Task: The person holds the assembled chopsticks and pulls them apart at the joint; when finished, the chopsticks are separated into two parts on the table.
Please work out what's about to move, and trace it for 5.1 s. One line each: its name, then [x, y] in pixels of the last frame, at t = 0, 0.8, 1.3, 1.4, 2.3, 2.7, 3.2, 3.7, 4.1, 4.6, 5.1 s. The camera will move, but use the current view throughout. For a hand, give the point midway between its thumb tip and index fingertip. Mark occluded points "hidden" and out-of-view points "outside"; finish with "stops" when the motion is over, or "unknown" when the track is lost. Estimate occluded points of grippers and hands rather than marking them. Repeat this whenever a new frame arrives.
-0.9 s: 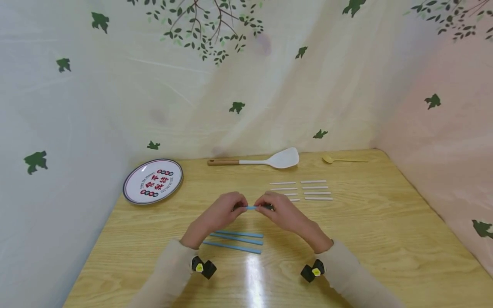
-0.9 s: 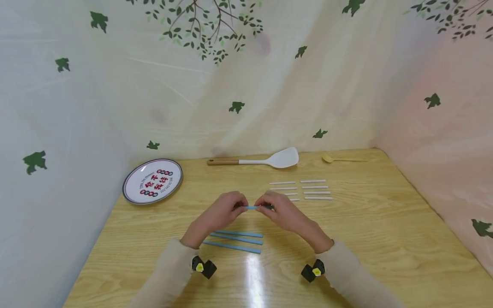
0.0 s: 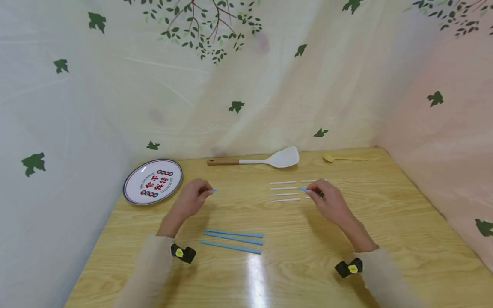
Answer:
blue chopstick tip half: hidden [256, 195] [288, 205] [290, 206] [293, 205] [293, 206] [289, 207] stops
blue chopstick handle half: [310, 191] [322, 195] [324, 202] [323, 203] stops
right hand: [304, 191] [321, 195] [323, 202] [321, 203] [318, 204] [318, 205] [318, 200] [296, 204] [268, 223] [258, 235] [258, 236]

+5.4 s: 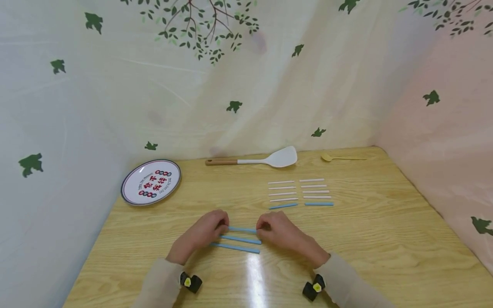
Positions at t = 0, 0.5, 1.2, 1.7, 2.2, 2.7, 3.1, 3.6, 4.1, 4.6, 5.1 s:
blue chopstick tip half: [226, 228] [237, 210] [242, 206] [246, 207] [247, 208] [247, 207] [248, 207] [249, 207] [249, 207] [252, 206] [255, 206]
blue chopstick handle half: [250, 231] [257, 212] [261, 207] [265, 208] [268, 208] [270, 209] [271, 209] [273, 207] stops
left hand: [229, 227] [243, 212] [248, 208] [252, 207] [254, 207] [254, 207] [255, 207] [256, 207] [256, 208] [257, 207] [263, 209]
right hand: [257, 231] [250, 212] [257, 209] [261, 209] [265, 210] [267, 210] [269, 210] [272, 209] [274, 210] [276, 209] [270, 210]

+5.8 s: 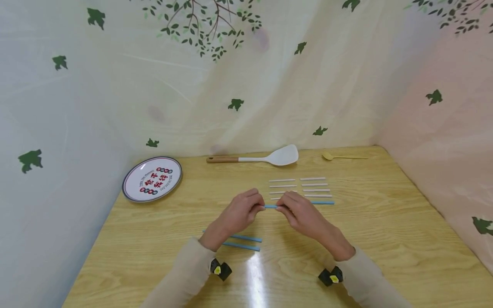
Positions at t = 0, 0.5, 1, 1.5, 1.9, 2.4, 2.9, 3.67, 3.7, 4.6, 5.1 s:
blue chopstick tip half: [259, 207] [204, 193] [228, 200] [278, 208] [290, 209] [291, 209] [290, 210] [285, 211] stops
blue chopstick handle half: [281, 207] [340, 191] [341, 204] [327, 209] [324, 210] stops
left hand: [266, 208] [210, 195] [234, 198] [279, 206] [290, 208] [290, 208] [291, 209] [272, 197] [269, 196] [220, 230] [226, 234]
right hand: [277, 209] [337, 195] [337, 204] [325, 210] [322, 211] [321, 210] [321, 210] [322, 206] [322, 205] [262, 229] [255, 239]

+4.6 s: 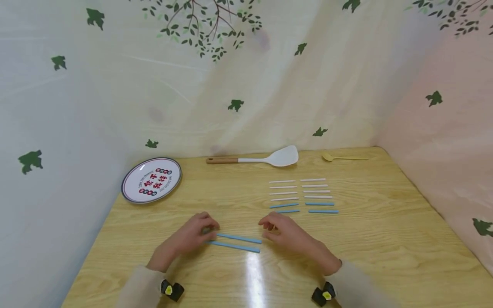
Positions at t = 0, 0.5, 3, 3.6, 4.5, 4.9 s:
blue chopstick tip half: [221, 235] [222, 236] [197, 199] [232, 204] [293, 218] [295, 218]
blue chopstick handle half: [248, 240] [249, 240] [317, 196] [329, 202] [327, 220] [327, 219]
left hand: [219, 232] [225, 235] [200, 198] [235, 203] [291, 216] [292, 215]
right hand: [262, 230] [255, 241] [309, 197] [325, 202] [324, 220] [323, 220]

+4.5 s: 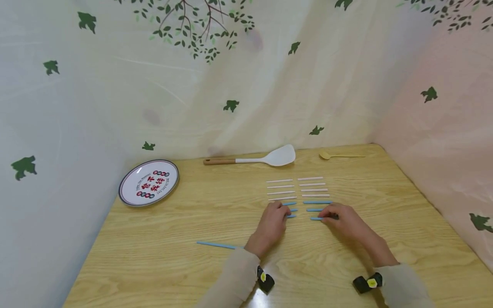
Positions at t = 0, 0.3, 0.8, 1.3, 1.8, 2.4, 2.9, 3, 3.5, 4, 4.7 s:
blue chopstick tip half: [213, 245] [213, 245] [213, 245] [213, 245] [213, 245] [213, 245] [218, 247] [219, 246] [229, 219] [238, 217] [229, 211]
blue chopstick handle half: [243, 249] [243, 249] [243, 249] [243, 249] [243, 249] [243, 249] [244, 248] [245, 245] [256, 217] [261, 216] [297, 208]
left hand: [288, 215] [290, 214] [290, 215] [285, 210] [234, 219] [217, 242] [221, 246] [222, 243] [238, 219] [248, 218] [237, 211]
right hand: [321, 219] [321, 218] [321, 218] [320, 214] [294, 215] [248, 240] [248, 248] [248, 245] [250, 219] [256, 217] [293, 209]

